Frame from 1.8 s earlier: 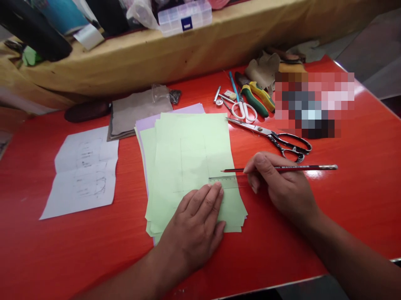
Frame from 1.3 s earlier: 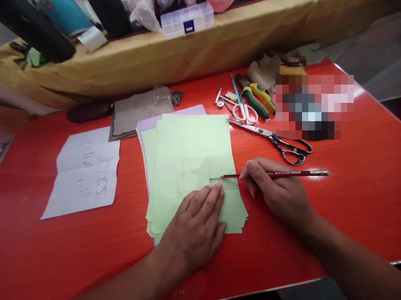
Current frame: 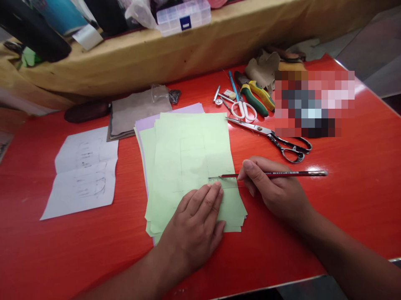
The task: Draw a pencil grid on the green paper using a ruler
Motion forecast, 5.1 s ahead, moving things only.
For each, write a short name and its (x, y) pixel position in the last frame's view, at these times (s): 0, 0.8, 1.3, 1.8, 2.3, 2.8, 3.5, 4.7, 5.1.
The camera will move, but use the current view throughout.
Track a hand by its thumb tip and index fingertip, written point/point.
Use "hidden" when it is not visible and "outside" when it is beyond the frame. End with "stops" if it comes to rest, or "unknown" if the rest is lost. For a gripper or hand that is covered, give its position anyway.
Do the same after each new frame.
red pencil: (273, 174) (273, 173) (273, 173) (273, 172) (273, 173) (274, 172) (283, 172) (272, 205) (274, 220)
clear plastic ruler: (236, 182) (236, 182) (236, 182) (236, 183) (236, 183) (236, 182) (236, 190) (244, 198) (250, 205)
left hand: (221, 217)/(224, 190) (222, 217)/(223, 190) (222, 217)/(224, 190) (221, 218)/(224, 190) (222, 217)/(224, 190) (222, 217)/(224, 190) (217, 223)/(229, 205) (177, 201)/(182, 177) (177, 199)/(183, 177)
right hand: (243, 161)/(242, 182) (245, 159)/(243, 181) (244, 159)/(242, 181) (244, 159)/(242, 181) (244, 160)/(242, 182) (247, 158)/(243, 180) (254, 157)/(248, 181) (254, 199)/(240, 191) (264, 210)/(247, 206)

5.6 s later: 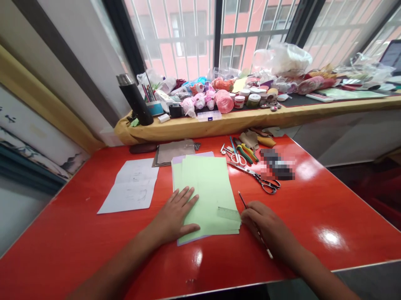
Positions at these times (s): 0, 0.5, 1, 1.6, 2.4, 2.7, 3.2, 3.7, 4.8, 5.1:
red pencil: (256, 224) (266, 220) (275, 218) (277, 217) (276, 217) (276, 216) (275, 217) (251, 198) (229, 188) (231, 188)
clear plastic ruler: (239, 217) (246, 211) (251, 209) (251, 208) (252, 208) (251, 206) (250, 208) (232, 198) (206, 184) (206, 184)
green paper with pencil grid: (207, 194) (203, 194) (202, 203) (205, 201) (199, 199) (186, 189) (185, 201) (187, 203) (190, 196) (190, 196)
left hand: (197, 226)/(199, 196) (197, 222)/(195, 202) (209, 232)/(200, 210) (211, 248)/(210, 217) (200, 220)/(206, 219) (197, 209)/(198, 206) (214, 239)/(214, 214) (228, 241)/(220, 212) (196, 198)/(198, 186) (190, 193)/(194, 189)
right hand: (251, 217)/(250, 230) (258, 210)/(252, 215) (259, 206)/(260, 209) (259, 206)/(262, 208) (260, 205)/(262, 208) (260, 204)/(262, 208) (258, 204)/(259, 208) (239, 190)/(238, 195) (223, 186)/(219, 186) (224, 187)/(220, 184)

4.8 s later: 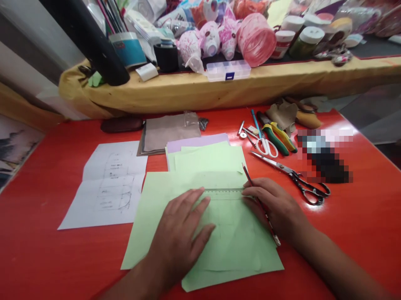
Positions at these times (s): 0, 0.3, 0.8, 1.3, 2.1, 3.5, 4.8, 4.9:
red pencil: (261, 204) (263, 203) (266, 201) (281, 216) (258, 221) (283, 236) (279, 242) (279, 243)
clear plastic ruler: (223, 194) (222, 193) (223, 194) (231, 212) (228, 245) (203, 230) (191, 223) (191, 224)
green paper with pencil grid: (197, 217) (197, 217) (197, 217) (200, 217) (197, 223) (214, 196) stops
plain green paper sheet: (232, 273) (232, 273) (232, 273) (232, 273) (232, 273) (224, 266) (215, 279) (214, 280)
left hand: (209, 221)/(210, 199) (198, 212)/(206, 205) (199, 211)/(207, 199) (218, 229)/(211, 196) (204, 239)/(193, 202) (216, 204)/(225, 179) (197, 238)/(197, 194) (197, 241)/(196, 194)
right hand: (249, 197)/(243, 197) (249, 196)/(244, 193) (250, 194)/(245, 192) (257, 201)/(249, 199) (243, 219)/(233, 209) (255, 222)/(247, 218) (255, 229)/(247, 224) (254, 229)/(245, 224)

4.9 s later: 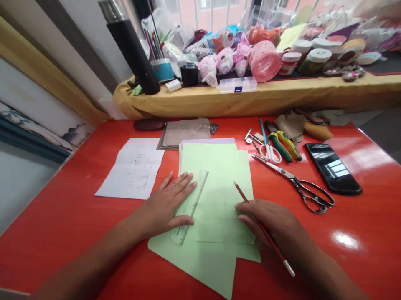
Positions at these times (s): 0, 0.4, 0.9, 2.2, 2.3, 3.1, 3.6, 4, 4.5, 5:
red pencil: (264, 228) (264, 226) (263, 225) (262, 205) (263, 205) (265, 207) stops
clear plastic ruler: (190, 207) (197, 207) (207, 212) (216, 202) (216, 201) (219, 199) stops
plain green paper sheet: (204, 254) (212, 255) stops
left hand: (194, 224)/(198, 182) (196, 225)/(202, 196) (202, 218)/(210, 203) (209, 224)/(212, 207) (208, 224)/(212, 207) (209, 224)/(214, 205) stops
right hand: (243, 214)/(236, 211) (243, 213)/(237, 210) (243, 213)/(237, 208) (249, 199)/(245, 194) stops

